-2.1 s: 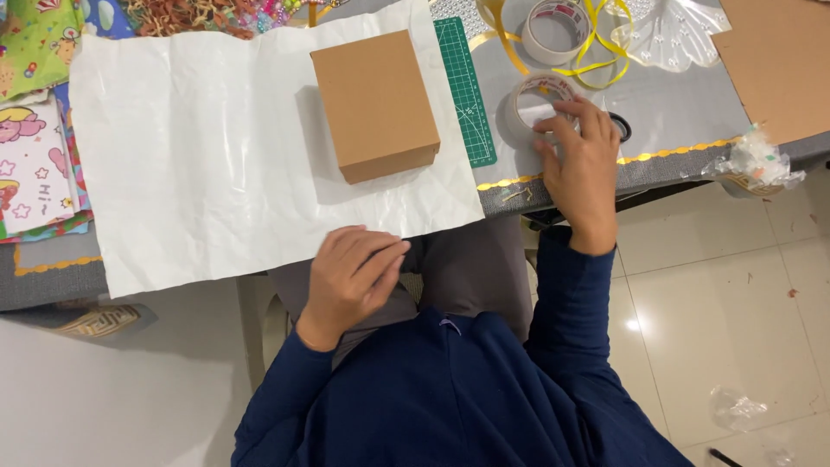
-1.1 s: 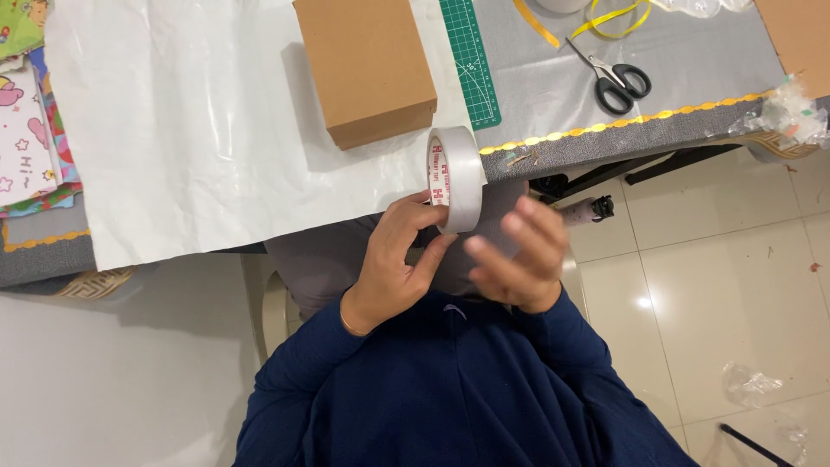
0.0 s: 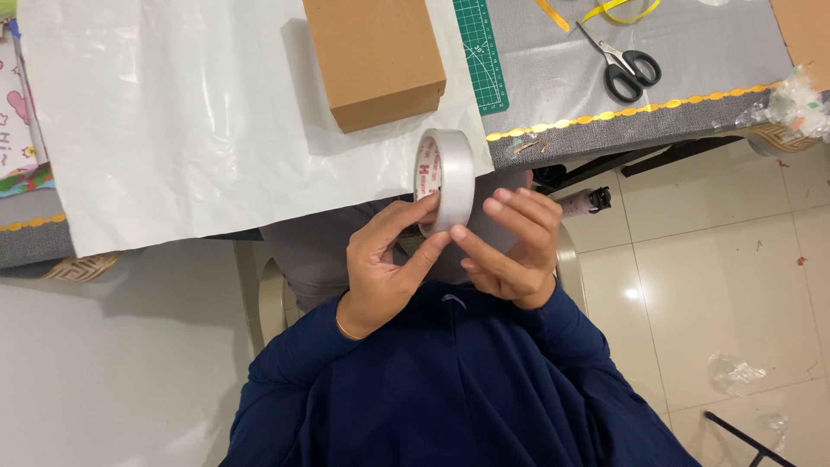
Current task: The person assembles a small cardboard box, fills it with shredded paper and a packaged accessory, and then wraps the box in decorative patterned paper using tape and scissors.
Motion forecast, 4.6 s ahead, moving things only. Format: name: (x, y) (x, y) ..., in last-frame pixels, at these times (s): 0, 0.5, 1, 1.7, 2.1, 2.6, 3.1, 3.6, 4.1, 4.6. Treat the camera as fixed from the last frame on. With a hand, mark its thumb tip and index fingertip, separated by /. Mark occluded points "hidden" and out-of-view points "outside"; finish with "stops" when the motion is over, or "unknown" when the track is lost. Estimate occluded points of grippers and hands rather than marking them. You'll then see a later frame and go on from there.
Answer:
clear tape roll: (445, 183) (438, 185) (451, 186) (456, 184) (456, 179) (495, 144) (494, 139) (501, 147) (528, 147) (527, 135)
left hand: (449, 235)/(436, 195) (465, 238)/(444, 204) (476, 240)/(458, 208) (481, 237)/(464, 200) (478, 234)/(464, 200) (511, 197)/(507, 160) (513, 185)/(505, 145) (512, 196)/(484, 137) (530, 175)/(544, 146) (525, 182)/(512, 115)
right hand: (461, 265)/(455, 237) (466, 223)/(476, 223) (480, 223)/(491, 225) (491, 220)/(499, 221) (489, 218)/(503, 210) (522, 184)/(536, 182) (525, 170)/(533, 170) (522, 188)/(532, 188) (553, 179)/(549, 183) (542, 165)/(561, 145)

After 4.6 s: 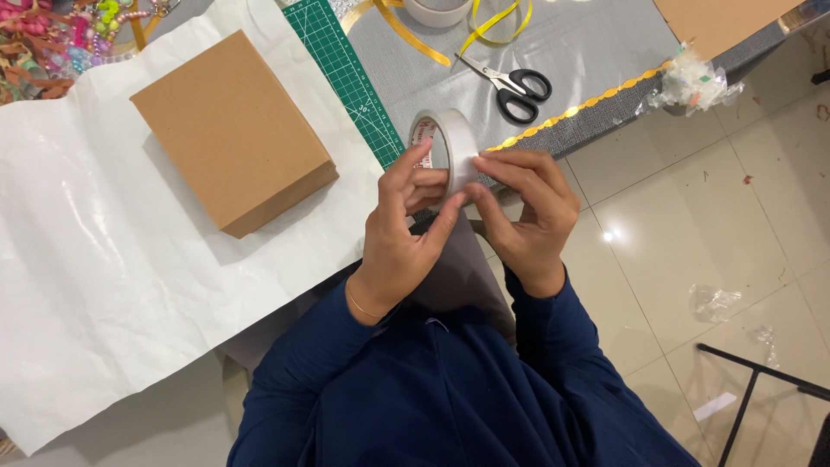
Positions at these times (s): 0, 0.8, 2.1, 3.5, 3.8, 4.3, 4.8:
clear tape roll: (444, 154) (462, 155) (455, 151) (455, 153) (458, 151) (472, 154) (488, 150)
black-handled scissors: (508, 86) (508, 86) (516, 161) (510, 162) (535, 142) (552, 66) (531, 26)
small piece of clear tape: hidden hidden hidden (459, 136) (447, 90) (452, 100) (418, 118)
left hand: (457, 197)/(422, 141) (463, 167)/(466, 152) (462, 172)/(467, 153) (458, 171)/(460, 125) (463, 173)/(443, 99) (472, 181)/(440, 109) (462, 202)/(416, 128)
right hand: (466, 180)/(479, 156) (528, 104)/(571, 46) (537, 187)/(520, 144) (530, 184)/(514, 149) (539, 162)/(531, 114) (560, 70)/(561, 58) (524, 142)/(465, 108)

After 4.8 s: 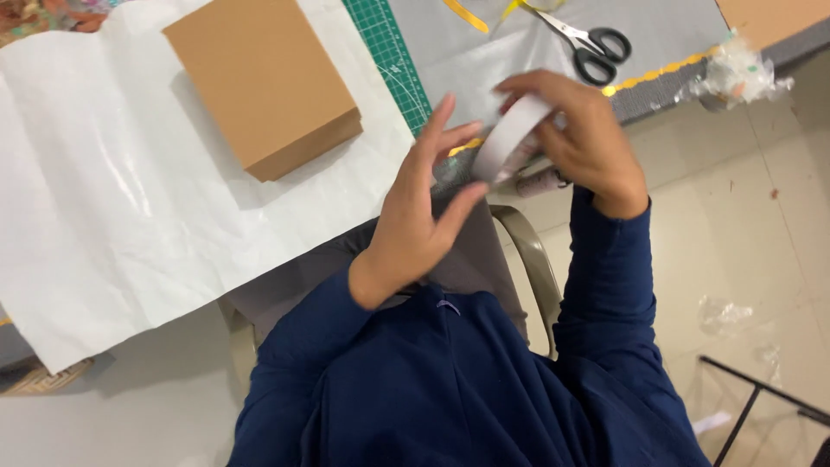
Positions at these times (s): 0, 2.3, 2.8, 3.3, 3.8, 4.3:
clear tape roll: (514, 139) (520, 66) stops
brown cardboard box: (262, 80) (262, 80) (262, 80) (263, 116) (267, 136) (265, 146)
green patterned wrapping paper with white back: (182, 162) (171, 56) (149, 26) (155, 29) (142, 65) (160, 94)
small piece of clear tape: (451, 93) hidden hidden hidden (236, 191) (249, 201)
right hand: (554, 131)/(498, 90) (321, 184)/(315, 195) (316, 181)/(313, 189) (303, 180)/(310, 191) (307, 193)/(310, 199) (306, 194)/(313, 206)

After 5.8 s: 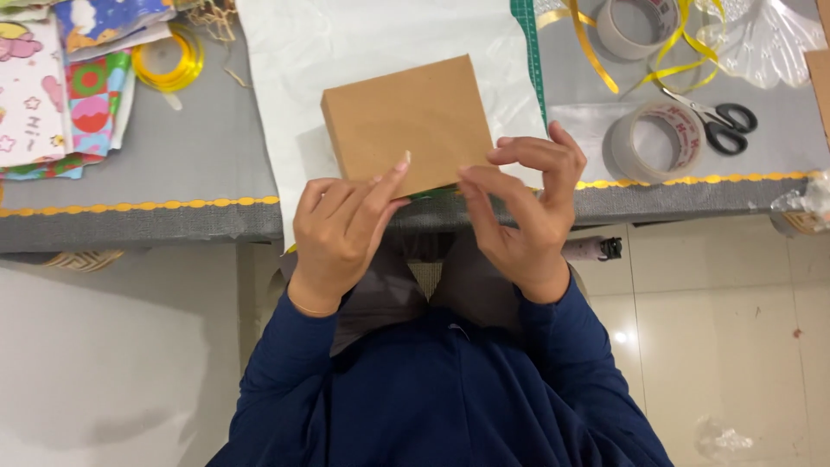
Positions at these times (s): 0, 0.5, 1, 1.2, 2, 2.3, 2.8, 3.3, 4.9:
small piece of clear tape: (406, 158) (410, 160) (409, 162) (412, 174) (422, 198) (421, 198) hidden hidden hidden
left hand: (404, 188)/(404, 160) (399, 188)/(404, 167) (399, 188)/(402, 164) (399, 191)/(376, 161) (406, 187)/(412, 181) stops
right hand: (471, 170)/(467, 168) (423, 153)/(407, 147) (409, 153)/(415, 157) (419, 160)/(423, 166) (433, 202)/(431, 199) (429, 199)/(428, 196) (429, 196)/(434, 197) (431, 194)/(446, 205) (393, 195)/(375, 125)

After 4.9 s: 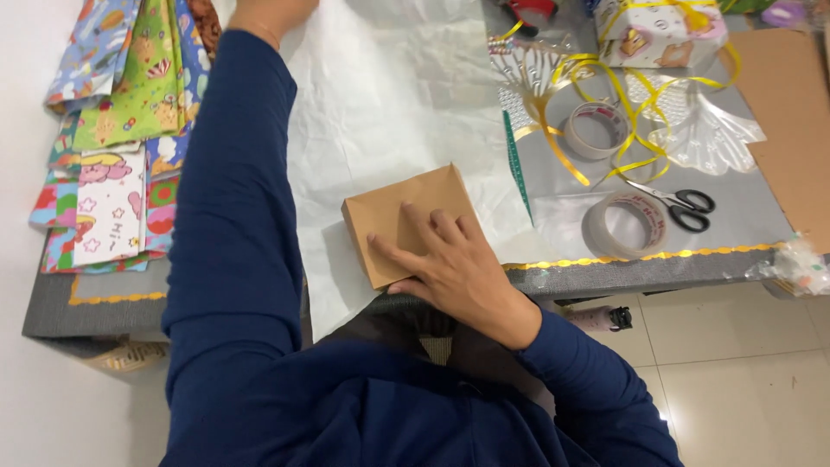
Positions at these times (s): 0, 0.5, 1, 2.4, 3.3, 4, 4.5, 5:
green patterned wrapping paper with white back: hidden hidden (474, 197) (412, 254) (422, 237) (386, 187) (392, 174) (404, 152)
right hand: (386, 291)/(370, 235) (382, 289)/(371, 231) (379, 284)/(368, 234) (440, 361)/(429, 356) (460, 293)/(437, 279) (421, 164)/(423, 135) (437, 103)/(441, 112) (473, 97)/(451, 85)

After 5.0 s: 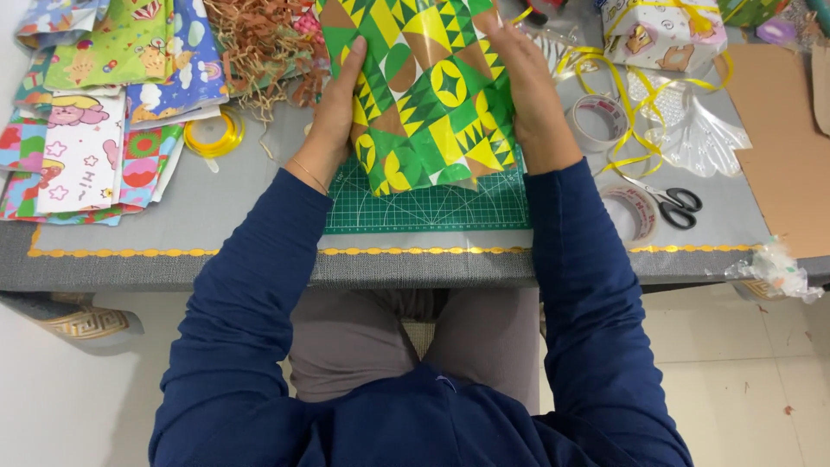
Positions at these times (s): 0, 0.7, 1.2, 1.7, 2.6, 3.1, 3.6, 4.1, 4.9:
green patterned wrapping paper with white back: (421, 84) (444, 106) (402, 142) (428, 154) (439, 140) (436, 155) (426, 159) stops
left hand: (362, 53)/(380, 44) (394, 95)/(419, 88) (414, 224)/(418, 209) (404, 188)/(410, 168) (368, 230)/(391, 175) (334, 158)/(318, 189) (431, 227)/(446, 199) (456, 222)/(465, 192) (467, 211)/(464, 186)
right hand: (493, 30)/(470, 25) (480, 56)/(479, 50) (437, 171)/(443, 165) (453, 203)/(461, 209) (477, 170)/(474, 173) (474, 170)/(484, 176) (469, 164)/(471, 159) (537, 125)/(545, 149) (599, 187)/(611, 176)

